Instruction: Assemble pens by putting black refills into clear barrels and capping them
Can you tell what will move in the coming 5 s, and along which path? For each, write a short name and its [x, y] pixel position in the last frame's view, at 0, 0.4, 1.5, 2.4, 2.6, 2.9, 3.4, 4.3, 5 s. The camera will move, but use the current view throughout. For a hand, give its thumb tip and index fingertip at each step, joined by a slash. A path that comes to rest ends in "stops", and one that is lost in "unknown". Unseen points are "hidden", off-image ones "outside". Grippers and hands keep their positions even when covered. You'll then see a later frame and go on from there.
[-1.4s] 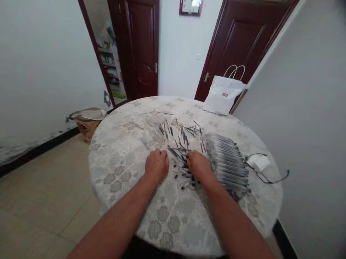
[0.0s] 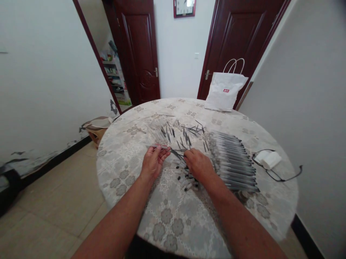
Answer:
clear pen barrel: [159, 147] [158, 148] [161, 152] [164, 150] [168, 151] stops
black pen refill: [181, 150] [179, 150] [176, 151] [169, 150] hidden hidden hidden hidden hidden
left hand: [162, 146]/[160, 147] [162, 146]/[160, 147] [166, 150]/[168, 151] [169, 151]/[167, 150] [171, 152]/[169, 150] [171, 153]/[170, 151] [173, 153]/[172, 151] [173, 154]/[171, 153] [174, 155]/[172, 154]
right hand: [185, 158]/[186, 159] [188, 157]/[188, 157] [184, 155]/[184, 157] [182, 156]/[181, 154] [181, 157]/[180, 154] [181, 156]/[180, 154] [182, 156]/[181, 154] [182, 156]/[182, 157] [182, 156]/[182, 161]

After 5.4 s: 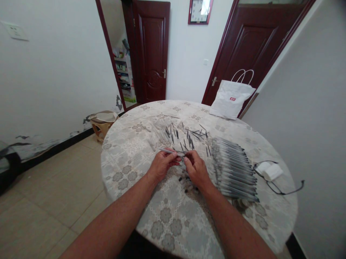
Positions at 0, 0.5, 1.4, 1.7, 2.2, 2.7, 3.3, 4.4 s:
clear pen barrel: [174, 153] [173, 153] [174, 153] [176, 154] [188, 144] [179, 150] [176, 151] [174, 154]
left hand: [177, 154]/[175, 153] [177, 153]/[175, 154] [177, 153]/[176, 155] [182, 159]/[180, 161] [180, 174]/[181, 173] [166, 146]/[165, 145] [162, 145]/[162, 144] [163, 145]/[162, 144]
right hand: [186, 158]/[185, 157] [187, 158]/[186, 159] [186, 158]/[186, 167] [186, 158]/[183, 158] [197, 152]/[194, 150] [191, 158]/[189, 155] [188, 160]/[186, 158] [183, 159]/[185, 163]

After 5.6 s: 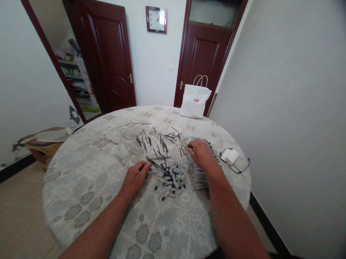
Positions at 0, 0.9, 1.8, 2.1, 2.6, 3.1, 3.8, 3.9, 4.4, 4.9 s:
clear pen barrel: [187, 147] [193, 139] hidden hidden hidden hidden hidden hidden hidden hidden
clear pen cap: [179, 146] [186, 139] hidden hidden hidden hidden hidden hidden hidden hidden
clear pen barrel: hidden hidden hidden hidden [116, 163] [122, 172] [131, 159] [131, 159] [134, 161] [145, 165]
black pen refill: hidden hidden hidden hidden hidden hidden hidden hidden [157, 160] [154, 169]
left hand: [151, 164]/[151, 170] [148, 163]/[149, 169] [132, 162]/[134, 160] [118, 164]/[117, 159] [119, 171]/[118, 166] [127, 173]/[126, 173] [136, 159]/[134, 159] [136, 159]/[134, 159] [138, 160]/[136, 160] [150, 166]/[150, 165]
right hand: [188, 149]/[189, 148] [201, 140]/[198, 139] [166, 169]/[169, 169] [166, 169]/[169, 169] [165, 171]/[166, 170] [166, 168]/[164, 168] [169, 167]/[168, 167] [169, 167]/[168, 167] [170, 166]/[168, 166] [158, 172]/[156, 172]

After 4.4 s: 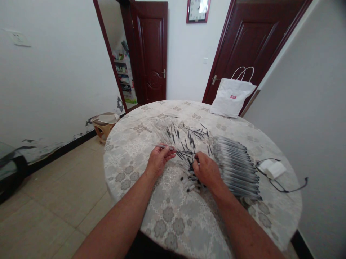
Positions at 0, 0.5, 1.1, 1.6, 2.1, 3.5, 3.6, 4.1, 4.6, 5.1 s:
clear pen barrel: [165, 147] [175, 153] [165, 149] [163, 148] [162, 149] [170, 150] [171, 150] [173, 153] stops
black pen refill: [185, 152] [183, 159] [186, 152] [167, 148] [166, 149] [177, 151] [178, 151] hidden hidden hidden
left hand: [169, 147]/[167, 147] [180, 155]/[178, 155] [168, 147]/[169, 149] [169, 147]/[168, 148] [169, 148]/[168, 149] [176, 152]/[174, 150] [177, 153]/[176, 151] [180, 156]/[179, 153] [182, 157]/[180, 155] [182, 157]/[181, 156]
right hand: [197, 161]/[195, 160] [186, 163]/[184, 162] [200, 154]/[199, 153] [189, 163]/[191, 165] [187, 166]/[188, 166] [188, 158]/[187, 156] [189, 157]/[188, 155] [188, 159]/[187, 156] stops

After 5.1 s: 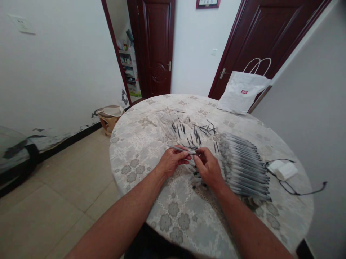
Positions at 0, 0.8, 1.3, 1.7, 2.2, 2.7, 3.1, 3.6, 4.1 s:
clear pen barrel: [182, 150] [184, 151] [183, 151] [182, 150] [183, 150] [183, 151] [183, 149] [196, 140] [196, 142]
left hand: [189, 153]/[188, 152] [189, 154]/[188, 152] [189, 153]/[188, 152] [190, 154]/[188, 153] [190, 154]/[189, 154] [191, 155]/[189, 154] [190, 153]/[189, 155] [184, 162]/[186, 160] [184, 162]/[186, 159]
right hand: [195, 157]/[195, 153] [197, 156]/[195, 161] [196, 156]/[195, 158] [197, 155]/[195, 161] [196, 156]/[195, 160] [196, 154]/[196, 163] [195, 158]/[192, 155] [210, 150]/[208, 147] [209, 151]/[206, 148]

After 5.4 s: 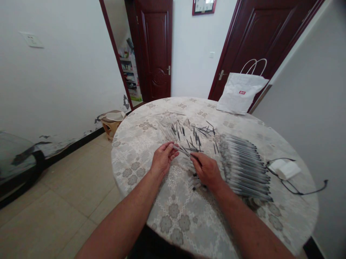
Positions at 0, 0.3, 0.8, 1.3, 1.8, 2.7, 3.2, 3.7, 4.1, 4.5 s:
clear pen barrel: [183, 151] [183, 152] [187, 153] [237, 137] [230, 139] hidden hidden hidden hidden hidden
clear pen cap: [174, 146] [174, 147] [182, 148] [227, 135] [223, 138] hidden hidden hidden hidden hidden
bunch of clear pen barrels: [168, 129] [168, 129] [168, 129] [168, 129] [168, 129] [165, 125] [166, 127] [168, 135] [176, 146] [176, 148]
left hand: [174, 145]/[173, 144] [174, 145]/[173, 145] [184, 148]/[184, 147] [183, 149]/[182, 153] [182, 150]/[183, 155] [177, 135]/[168, 128] [173, 135]/[168, 130] [172, 148]/[172, 142] [181, 161]/[182, 151] [180, 159]/[180, 153]
right hand: [193, 159]/[189, 155] [192, 157]/[190, 157] [191, 161]/[190, 159] [246, 140]/[244, 140] [235, 142]/[233, 141] [189, 171]/[184, 171] [190, 174]/[184, 172] [188, 176]/[187, 179] [187, 176]/[185, 176] [197, 166]/[194, 167]

